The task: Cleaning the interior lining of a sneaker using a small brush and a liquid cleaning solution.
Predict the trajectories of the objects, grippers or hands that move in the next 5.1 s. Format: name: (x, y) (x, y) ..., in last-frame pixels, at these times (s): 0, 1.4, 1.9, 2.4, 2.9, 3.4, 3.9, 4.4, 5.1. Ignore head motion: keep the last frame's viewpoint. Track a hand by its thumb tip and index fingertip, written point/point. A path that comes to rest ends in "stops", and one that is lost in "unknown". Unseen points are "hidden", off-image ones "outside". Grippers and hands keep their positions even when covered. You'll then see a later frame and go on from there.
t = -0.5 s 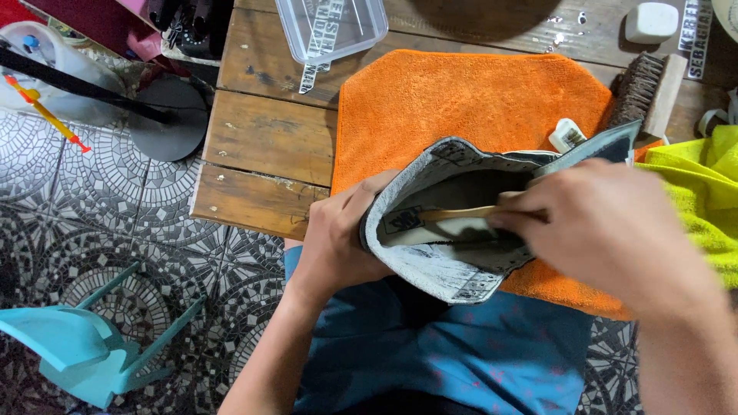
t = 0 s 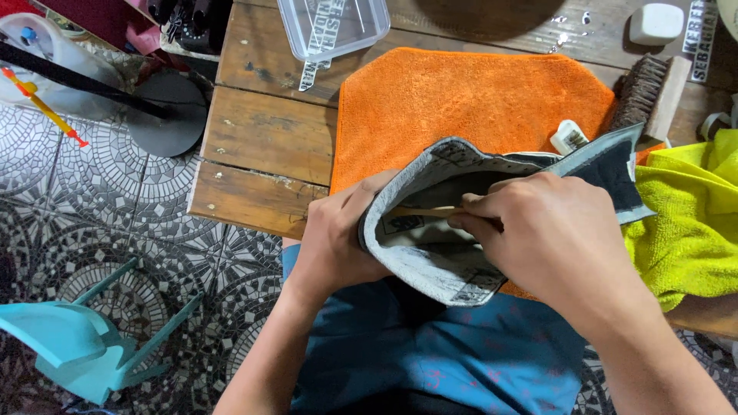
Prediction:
black high-top sneaker: (473, 207) (466, 204) (480, 218) (483, 230) (478, 223) (457, 220) (467, 210) (454, 222) (449, 209)
wooden toothbrush: (447, 212) (432, 221) (457, 231) (472, 246) (455, 241) (427, 230) (428, 227) (426, 224) (423, 220)
left hand: (409, 236)/(402, 176) (401, 230)/(402, 184) (398, 224)/(408, 188) (405, 227)/(415, 195) (410, 229)/(413, 192) (405, 223)/(409, 187) (403, 221)/(408, 185) (401, 223)/(410, 192) (400, 217)/(407, 187)
right hand: (456, 219)/(478, 227) (477, 231)/(475, 240) (508, 242)/(515, 245) (503, 248)/(511, 264) (496, 244)/(512, 264) (454, 227)/(475, 232) (446, 229)/(444, 232) (444, 228)/(451, 234) (440, 230)/(445, 227)

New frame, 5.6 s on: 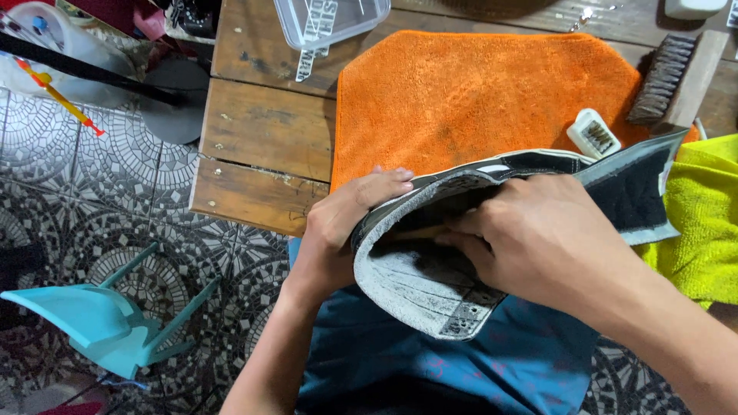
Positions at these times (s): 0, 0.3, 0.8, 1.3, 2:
black high-top sneaker: (455, 219) (453, 219) (483, 225) (501, 213) (486, 186)
wooden toothbrush: (431, 233) (430, 235) (509, 230) (631, 199) (655, 169)
left hand: (397, 220)/(408, 190) (396, 217)/(405, 186) (400, 224)/(405, 188) (407, 226)/(408, 165) (386, 205)/(368, 173)
right hand: (445, 232)/(452, 238) (447, 237)/(445, 243) (548, 240)/(569, 264) (671, 209)/(677, 186) (675, 190)/(692, 178)

